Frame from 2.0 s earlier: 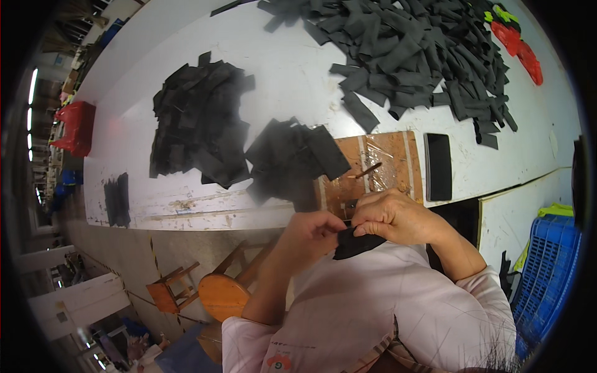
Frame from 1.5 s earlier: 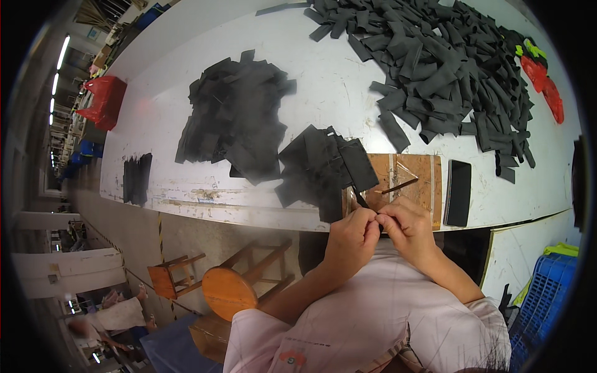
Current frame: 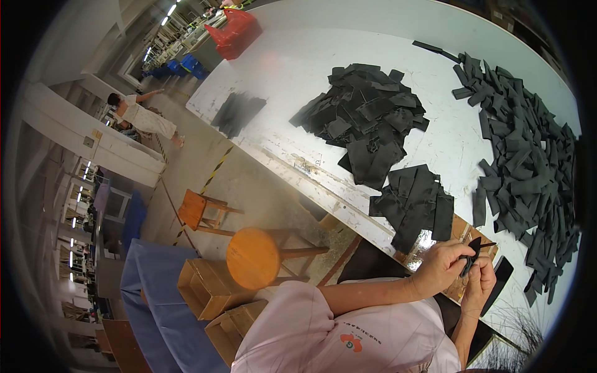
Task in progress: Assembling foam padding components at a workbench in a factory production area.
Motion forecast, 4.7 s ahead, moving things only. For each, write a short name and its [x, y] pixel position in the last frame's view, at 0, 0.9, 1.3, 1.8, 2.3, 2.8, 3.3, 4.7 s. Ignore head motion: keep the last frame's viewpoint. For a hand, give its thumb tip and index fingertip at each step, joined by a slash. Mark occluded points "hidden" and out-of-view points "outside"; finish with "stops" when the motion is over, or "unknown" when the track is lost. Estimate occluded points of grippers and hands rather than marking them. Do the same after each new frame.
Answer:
dark gray fabric sleeve: [471, 255] [491, 282] [479, 247] [478, 253] [464, 249] [460, 242] [465, 248] hidden
dark gray fabric sleeve: [443, 218] [443, 218] [443, 218] [443, 218] [443, 218] [443, 218] [443, 218] [456, 224]
left hand: [462, 260]/[472, 246] [487, 267]/[501, 262] [473, 231]/[477, 227] [471, 239]/[477, 235] [462, 242]/[473, 222] [467, 242]/[470, 234] [477, 251]/[482, 244] [449, 230]/[451, 224]
right hand: [475, 265]/[473, 272] [501, 264]/[498, 268] [483, 238]/[477, 246] [475, 246]/[474, 253] [470, 243]/[466, 246] [460, 257]/[464, 255] [461, 257]/[463, 254] [455, 263]/[450, 264]

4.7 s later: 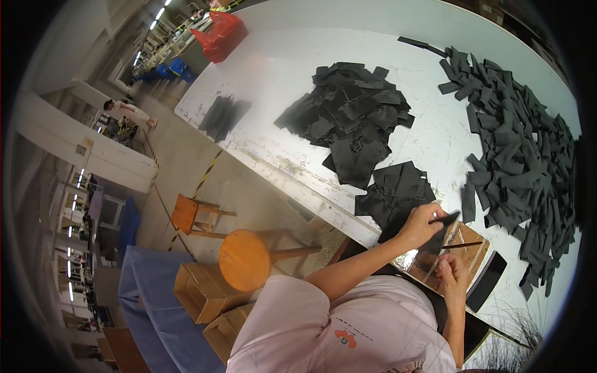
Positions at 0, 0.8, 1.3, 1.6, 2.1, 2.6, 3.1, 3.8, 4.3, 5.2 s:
dark gray fabric sleeve: [444, 221] [462, 265] [458, 265] [453, 262] [443, 245] [454, 255] [457, 275] [476, 268] [474, 241] [446, 251]
left hand: [438, 228]/[439, 221] [445, 263]/[452, 255] [444, 273]/[448, 266] [438, 262]/[443, 258] [447, 260]/[449, 258] [451, 264]/[454, 254] [451, 276]/[465, 264] [472, 264]/[476, 256] [465, 226]/[468, 220] [444, 244]/[451, 231]
right hand: [444, 261]/[440, 262] [477, 254]/[471, 253] [474, 254]/[467, 257] [467, 256]/[461, 259] [455, 267]/[457, 264] [459, 265]/[457, 264] [466, 263]/[459, 260] [485, 263]/[482, 268] [478, 237]/[472, 241] [455, 243]/[451, 250]

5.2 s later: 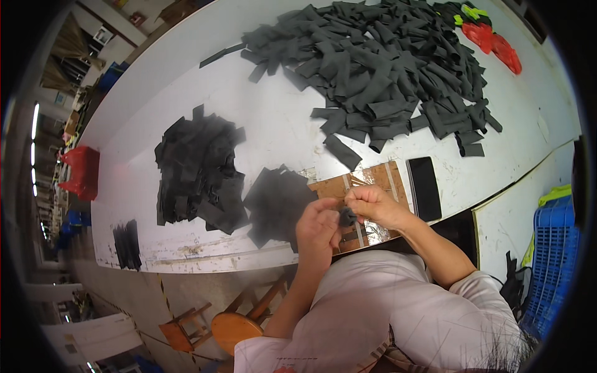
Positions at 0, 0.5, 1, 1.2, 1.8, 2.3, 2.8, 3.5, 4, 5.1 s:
dark gray fabric sleeve: [346, 216] [319, 219] [338, 216] [341, 215] [330, 216] [379, 179] [422, 142] stops
dark gray fabric sleeve: hidden hidden hidden hidden hidden [291, 231] [343, 242] [356, 228] [367, 260] [348, 253]
left hand: [336, 216]/[333, 199] [325, 217]/[324, 212] [356, 215]/[355, 204] [348, 215]/[349, 203] [312, 213]/[319, 207] [298, 234]/[284, 234] [340, 255]/[337, 236] [335, 252]/[338, 244] [345, 262]/[342, 259] [336, 259]/[337, 255]
right hand: [347, 204]/[350, 211] [350, 218]/[348, 207] [348, 217]/[347, 212] [350, 216]/[349, 208] [349, 222]/[354, 214] [363, 198]/[361, 212] [344, 233]/[343, 235] [358, 217]/[360, 224] [364, 264]/[364, 247] [355, 262]/[354, 256]

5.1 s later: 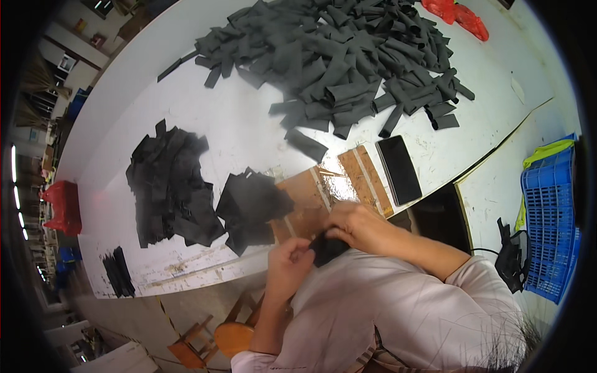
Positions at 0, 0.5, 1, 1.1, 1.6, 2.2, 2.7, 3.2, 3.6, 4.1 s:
dark gray fabric sleeve: [327, 247] [310, 222] [318, 227] [326, 225] [321, 231] [309, 206] [317, 210] [309, 205] [292, 213] [317, 203]
left hand: [316, 255]/[316, 250] [302, 231]/[299, 227] [306, 230]/[301, 218] [309, 234]/[306, 219] [305, 231]/[307, 221] [289, 203]/[297, 188] [296, 210]/[296, 191] [297, 210]/[292, 191] [284, 217]/[284, 211] [327, 204]/[323, 201]
right hand: [335, 255]/[333, 249] [320, 226]/[317, 221] [321, 230]/[324, 232] [326, 227]/[330, 229] [323, 224]/[327, 224] [313, 194]/[320, 201] [312, 198]/[317, 204] [317, 193]/[319, 196] [318, 215]/[323, 203] [322, 211]/[319, 207]

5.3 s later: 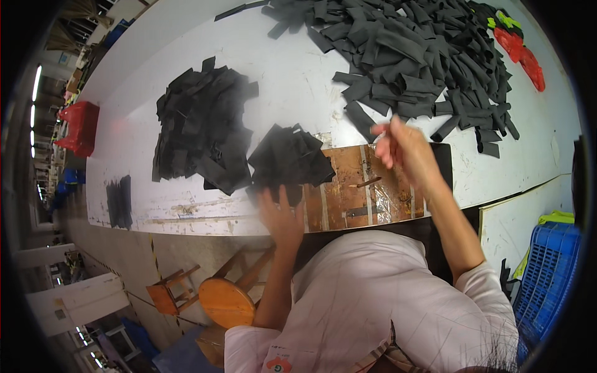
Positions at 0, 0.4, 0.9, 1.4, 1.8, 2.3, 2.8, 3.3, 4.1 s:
dark gray fabric sleeve: [278, 194] [268, 182] [262, 208] [305, 209] [252, 213] [186, 208] [197, 206] [243, 212] [355, 203]
left hand: [296, 203]/[280, 187] [283, 189]/[275, 176] [269, 221]/[269, 215] [307, 228]/[310, 222] [259, 230]/[259, 223] [200, 207]/[187, 205] [220, 211]/[213, 205] [243, 214]/[243, 219] [327, 206]/[338, 207]
right hand: [397, 118]/[378, 134] [369, 185]/[370, 194] [369, 187]/[369, 192] [370, 186]/[368, 191] [374, 188]/[370, 190] [375, 184]/[371, 190] [372, 182]/[369, 187] [368, 203]/[368, 202] [375, 212]/[372, 199]

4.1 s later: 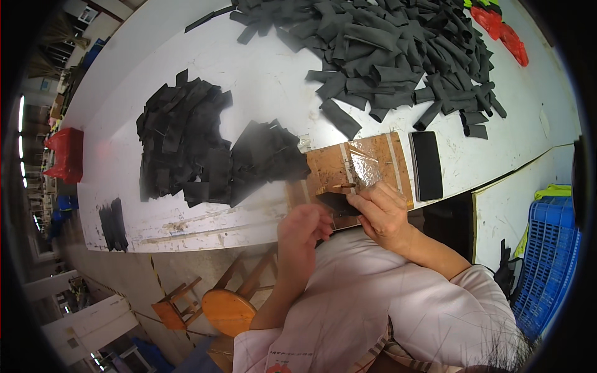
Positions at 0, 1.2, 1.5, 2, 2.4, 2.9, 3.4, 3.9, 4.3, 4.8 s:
dark gray fabric sleeve: [338, 204] [348, 241] [350, 249] [361, 242] [349, 198] [341, 211] [337, 205] [333, 198] [335, 198] [334, 238]
left hand: [309, 211]/[320, 211] [338, 249]/[338, 247] [330, 244]/[329, 242] [331, 230]/[337, 225] [340, 221]/[338, 217] [332, 209]/[328, 199] [330, 206]/[327, 199] [343, 222]/[341, 201] [331, 213]/[321, 203] [330, 237]/[331, 201]
right hand: [360, 211]/[354, 198] [353, 250]/[344, 217] [349, 247]/[353, 238] [351, 234]/[352, 231] [352, 219]/[357, 208] [353, 204]/[351, 200] [345, 208]/[349, 216] [354, 211]/[357, 213] [352, 209]/[354, 207] [347, 227]/[349, 224]

